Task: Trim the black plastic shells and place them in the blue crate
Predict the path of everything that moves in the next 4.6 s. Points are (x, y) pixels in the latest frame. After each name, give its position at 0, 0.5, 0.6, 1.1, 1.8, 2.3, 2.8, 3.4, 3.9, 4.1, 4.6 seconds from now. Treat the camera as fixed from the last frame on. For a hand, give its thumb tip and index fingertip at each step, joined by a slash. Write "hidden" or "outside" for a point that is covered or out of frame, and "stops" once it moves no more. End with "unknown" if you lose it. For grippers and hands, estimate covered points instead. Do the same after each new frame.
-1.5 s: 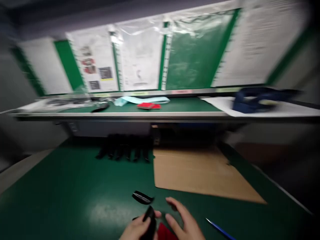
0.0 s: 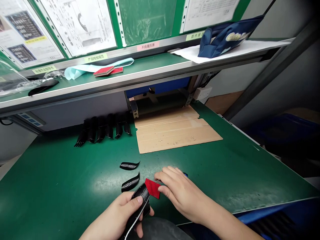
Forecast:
blue craft knife: (184, 175) (177, 171) (177, 172) (180, 170) (163, 194) (183, 184) (186, 182) (182, 183) (180, 184) (192, 181) (187, 183)
stacked pair of black plastic shells: (138, 207) (138, 213) (140, 214) (145, 214) (140, 208) (143, 209) (146, 207) (147, 205) (166, 178) (178, 173) (182, 175)
curved black plastic shell: (130, 183) (130, 183) (130, 183) (130, 183) (130, 183) (130, 183) (130, 183) (130, 183) (135, 180) (134, 181) (139, 198)
left hand: (142, 194)/(150, 211) (145, 200)/(151, 219) (146, 201)/(153, 219) (150, 202)/(154, 222) (142, 191)/(143, 187) (144, 196)/(149, 196) (147, 195)/(152, 196) (149, 197)/(150, 189) (139, 185)/(137, 169) (134, 188)/(135, 177) (144, 210)/(137, 187)
right hand: (160, 186)/(158, 184) (152, 210)/(151, 185) (151, 212)/(151, 187) (151, 203)/(161, 195) (152, 201)/(154, 195) (153, 206)/(158, 196) (151, 211)/(159, 194) (166, 205)/(166, 214) (175, 183)/(176, 184) (184, 178)/(189, 179) (159, 218)/(153, 191)

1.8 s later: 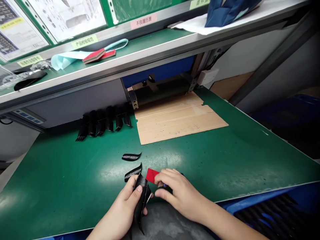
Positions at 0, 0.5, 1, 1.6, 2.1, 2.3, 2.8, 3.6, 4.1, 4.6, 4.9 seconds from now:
blue craft knife: (165, 185) (187, 174) (190, 172) (186, 173) (183, 174) (196, 170) (190, 174) (193, 173) (173, 193) (176, 184) (173, 179)
stacked pair of black plastic shells: (142, 199) (145, 199) (147, 198) (148, 196) (168, 167) (181, 162) (184, 163) stops
curved black plastic shell: (133, 173) (133, 173) (133, 173) (133, 173) (137, 171) (137, 172) (141, 189) (142, 195) (142, 195) (140, 198) (138, 200)
left hand: (143, 183)/(145, 177) (145, 187)/(151, 186) (149, 186)/(154, 186) (150, 188)/(152, 179) (141, 175)/(139, 160) (136, 178)/(137, 168) (145, 201)/(137, 179) (148, 207)/(139, 188) (145, 204)/(137, 184) (137, 159)/(137, 153) (143, 161)/(144, 157)
right hand: (155, 191)/(157, 185) (155, 195)/(161, 186) (153, 200)/(162, 184) (168, 196)/(169, 203) (178, 172)/(179, 173) (187, 167)/(192, 167) (161, 209)/(155, 181) (161, 213)/(167, 191) (168, 209)/(169, 199) (162, 179)/(167, 187) (160, 182)/(162, 178)

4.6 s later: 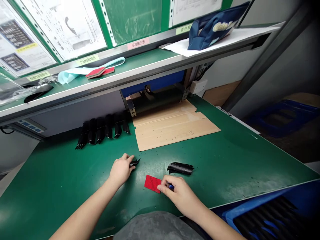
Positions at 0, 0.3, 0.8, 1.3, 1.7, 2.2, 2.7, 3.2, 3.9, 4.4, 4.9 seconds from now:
blue craft knife: (170, 187) (166, 182) (182, 177) (186, 178) (188, 181) (161, 188) (167, 195) (158, 197) (164, 216) (216, 227) (222, 202)
curved black plastic shell: (137, 201) (136, 203) (133, 206) (138, 209) (137, 210) (142, 215) (136, 197) (134, 198) (130, 205) (159, 212) (191, 191)
curved black plastic shell: (134, 163) (136, 163) (137, 187) (139, 190) (141, 193) (143, 194) (134, 172) (134, 169) (132, 175) (162, 186) (200, 180)
left hand: (135, 166)/(135, 159) (140, 167)/(141, 163) (130, 190)/(131, 175) (134, 195)/(135, 179) (136, 199)/(135, 180) (132, 199)/(132, 181) (128, 176)/(131, 167) (123, 176)/(134, 171) (121, 180)/(129, 177) (153, 183)/(160, 179) (179, 174)/(189, 173)
right hand: (158, 184)/(164, 192) (156, 186)/(158, 183) (156, 202)/(152, 184) (157, 205)/(161, 194) (158, 208)/(164, 198) (164, 206)/(157, 196) (170, 185)/(163, 201) (139, 213)/(147, 206) (146, 214)/(152, 221) (188, 221)/(191, 213) (209, 200)/(212, 202)

